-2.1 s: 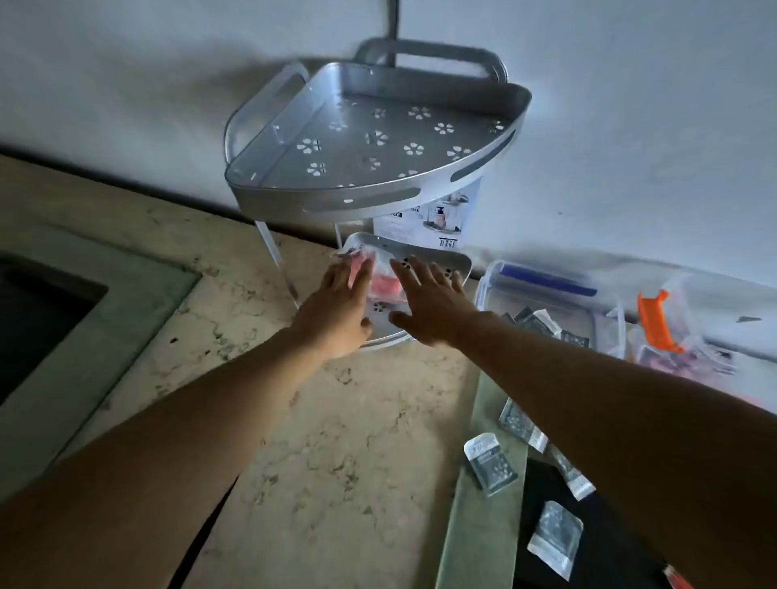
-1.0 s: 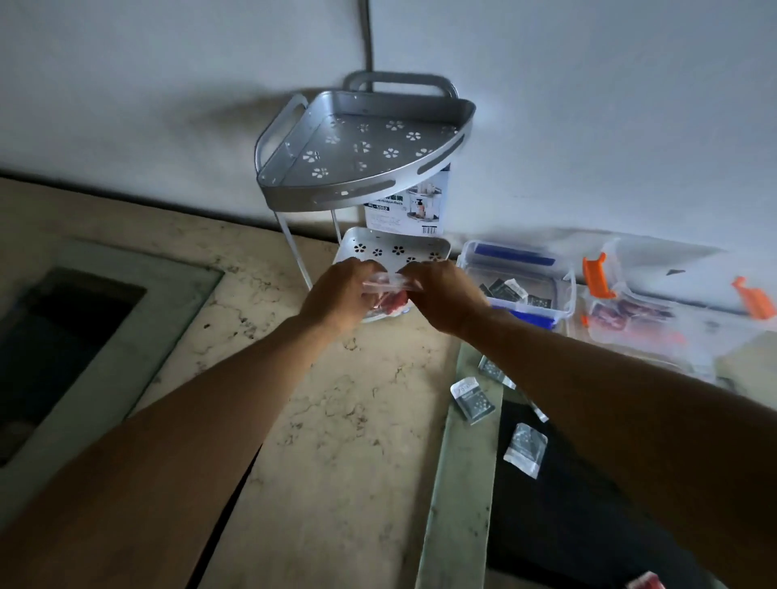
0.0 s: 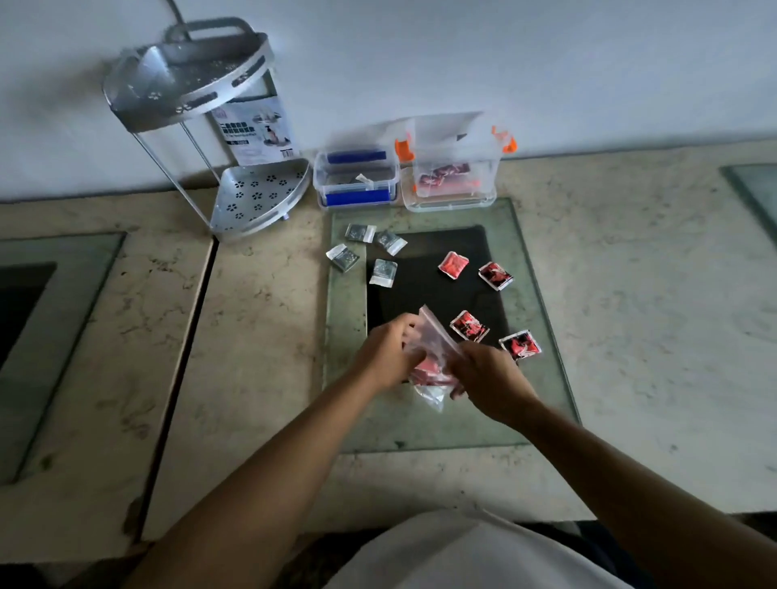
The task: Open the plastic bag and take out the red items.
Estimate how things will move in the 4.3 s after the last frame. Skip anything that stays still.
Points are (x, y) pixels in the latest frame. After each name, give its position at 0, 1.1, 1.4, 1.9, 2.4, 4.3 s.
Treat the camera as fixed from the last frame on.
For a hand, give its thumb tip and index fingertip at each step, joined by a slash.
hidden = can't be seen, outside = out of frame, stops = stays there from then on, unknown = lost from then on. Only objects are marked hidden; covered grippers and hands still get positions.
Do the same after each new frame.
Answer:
clear plastic zip bag: (431, 359) (446, 384) (448, 384) (450, 384) (455, 386) (434, 371)
bunch of red sauce packets: (430, 372) (444, 407) (445, 406) (447, 410) (455, 408) (437, 372)
left hand: (426, 353)/(426, 332) (444, 367)/(443, 373) (450, 369)/(448, 376) (444, 375)/(449, 382) (454, 369)/(460, 386) (467, 379)/(462, 359)
right hand: (456, 360)/(453, 375) (449, 375)/(449, 382) (445, 379)/(452, 387) (450, 381)/(456, 391) (457, 377)/(457, 387) (485, 368)/(469, 357)

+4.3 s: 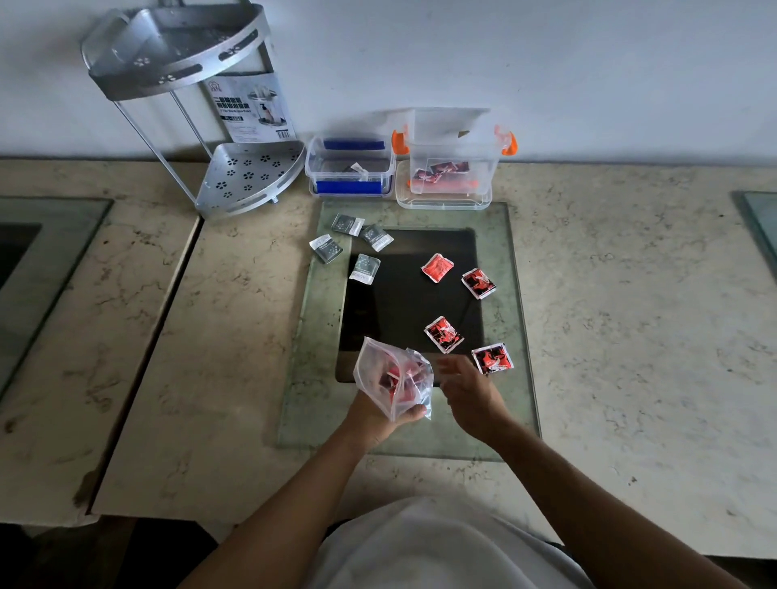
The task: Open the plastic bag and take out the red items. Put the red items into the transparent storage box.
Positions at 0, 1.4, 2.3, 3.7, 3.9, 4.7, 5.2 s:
clear plastic zip bag: (395, 379) (416, 213) (458, 102) (467, 113) (457, 105) (452, 90) (456, 81)
bunch of red sauce packets: (398, 380) (424, 247) (465, 135) hidden hidden (441, 174) (441, 174)
bunch of silver sachets: hidden (423, 281) (466, 144) (460, 145) (449, 134) (446, 113) (458, 94)
left hand: (428, 390)/(426, 369) (425, 237)/(429, 239) (462, 109)/(466, 123) (455, 121)/(464, 124) (442, 121)/(456, 115) (449, 89)/(456, 108) (430, 80)/(429, 69)
right hand: (448, 380)/(435, 367) (443, 243)/(432, 243) (482, 93)/(478, 110) (480, 87)/(478, 99) (475, 79)/(468, 89) (457, 93)/(466, 86) (465, 76)/(474, 79)

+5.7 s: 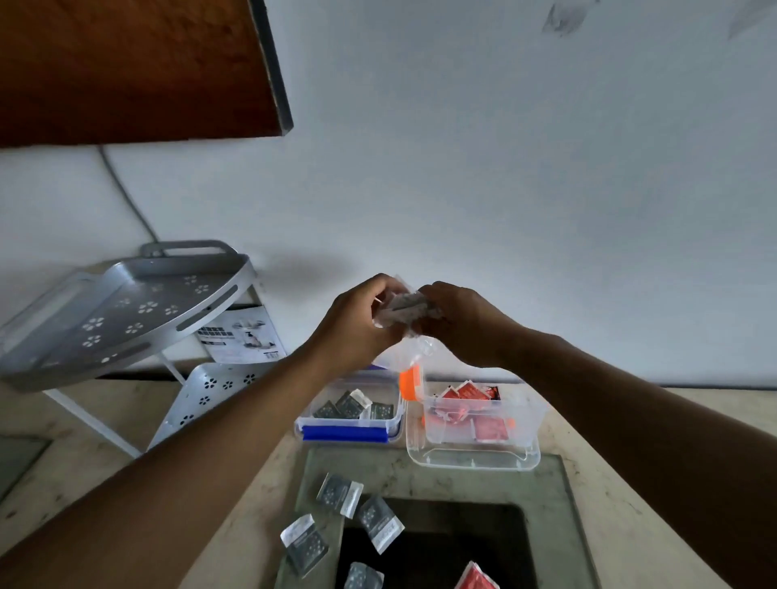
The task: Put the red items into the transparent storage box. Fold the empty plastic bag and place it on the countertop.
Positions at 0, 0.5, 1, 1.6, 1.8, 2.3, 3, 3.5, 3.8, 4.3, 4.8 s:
clear plastic zip bag: (407, 325) (341, 366) (338, 360) (330, 364) (333, 356) (337, 340) (351, 558) outside outside outside outside
bunch of silver sachets: (404, 308) (356, 342) (355, 339) (362, 336) (359, 344) (364, 391) stops
left hand: (407, 328)/(403, 301) (345, 353)/(341, 345) (339, 340)/(338, 335) (318, 342)/(317, 338) (314, 350)/(317, 341) (317, 349)/(316, 338) (353, 554)/(337, 542) outside outside outside outside
right hand: (412, 324)/(413, 319) (359, 344)/(355, 342) (360, 330)/(356, 328) (376, 318)/(369, 323) (370, 312)/(365, 315) (365, 303)/(363, 306) (390, 523)/(395, 527) outside outside outside outside

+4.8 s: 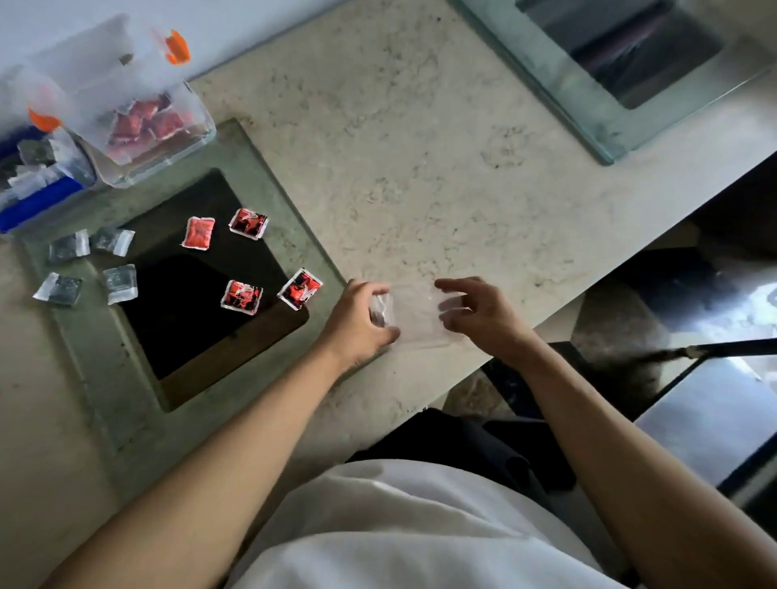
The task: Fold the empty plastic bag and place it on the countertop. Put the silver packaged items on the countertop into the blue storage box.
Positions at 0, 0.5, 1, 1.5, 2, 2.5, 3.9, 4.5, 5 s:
clear plastic zip bag: (416, 313) (443, 307) (439, 302) (389, 315) stops
silver sachet: (58, 289) (58, 289) (58, 289) (58, 289) (58, 289) (58, 289) (58, 289) (61, 288) (83, 278)
silver sachet: (69, 247) (69, 247) (69, 247) (69, 247) (69, 247) (69, 247) (69, 247) (59, 250) (100, 234)
left hand: (396, 331)/(389, 291) (416, 331)/(409, 290) (411, 323)/(402, 280) (234, 293)/(205, 266) outside outside outside (64, 293)/(42, 276) (89, 281)/(89, 273)
right hand: (452, 320)/(441, 288) (474, 324)/(471, 288) (480, 307)/(458, 266) (258, 271)/(245, 237) (12, 207)/outside (13, 169)/outside outside (57, 257)/(55, 237) (97, 242)/(105, 212)

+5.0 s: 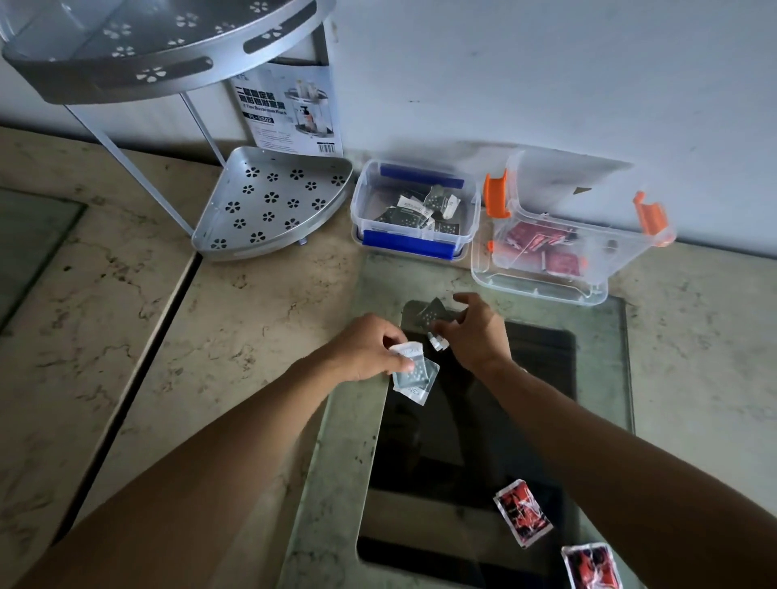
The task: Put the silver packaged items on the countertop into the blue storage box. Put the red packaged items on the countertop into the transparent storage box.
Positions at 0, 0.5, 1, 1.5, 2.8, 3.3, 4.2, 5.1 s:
silver sachet: (408, 362) (415, 372) (400, 253) (407, 197) hidden hidden hidden hidden
silver sachet: (435, 315) (431, 320) (425, 254) (417, 195) hidden hidden hidden hidden
silver sachet: (439, 336) (434, 332) (422, 274) (419, 204) hidden hidden hidden hidden
silver sachet: (419, 385) (413, 386) (402, 261) (407, 202) hidden hidden hidden hidden
red sauce packet: (519, 391) (519, 391) (519, 391) (519, 391) (519, 391) (519, 391) (535, 395) (528, 227)
red and black sauce packet: (573, 424) (573, 424) (573, 424) (573, 424) (573, 424) (573, 424) (579, 404) (566, 230)
red and black sauce packet: (523, 511) (523, 511) (523, 511) (523, 511) (523, 511) (532, 472) (530, 411) (522, 231)
red and black sauce packet: (591, 567) (591, 567) (591, 567) (591, 567) (591, 567) (595, 507) (579, 428) (568, 235)
left hand: (411, 371)/(412, 357) (412, 377)/(410, 357) (406, 253)/(402, 252) (404, 207)/(390, 195) (518, 542)/(540, 490) (530, 474)/(535, 459) (553, 397)/(540, 384) (538, 227)/(532, 218)
right hand: (434, 326)/(455, 300) (428, 335)/(444, 324) (419, 250)/(414, 260) (422, 196)/(415, 199) (585, 559)/(584, 515) (584, 512)/(596, 496) (576, 405)/(578, 401) (566, 220)/(565, 210)

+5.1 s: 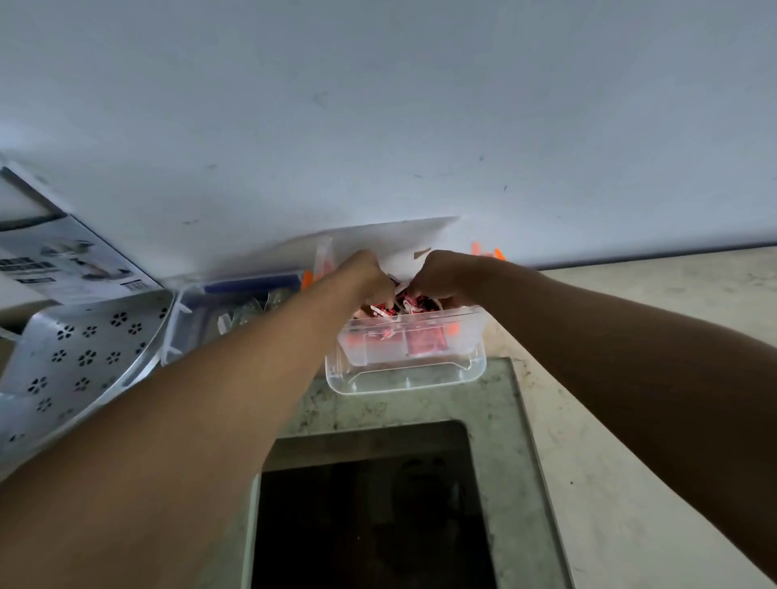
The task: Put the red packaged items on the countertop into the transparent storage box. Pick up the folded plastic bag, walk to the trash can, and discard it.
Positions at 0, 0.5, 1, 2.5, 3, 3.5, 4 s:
red sauce packet: (382, 308) (410, 312) hidden hidden hidden hidden hidden
left hand: (392, 306)/(383, 297) (403, 291)/(394, 303) outside outside outside outside outside
right hand: (413, 293)/(409, 282) (459, 290)/(450, 294) outside outside unknown

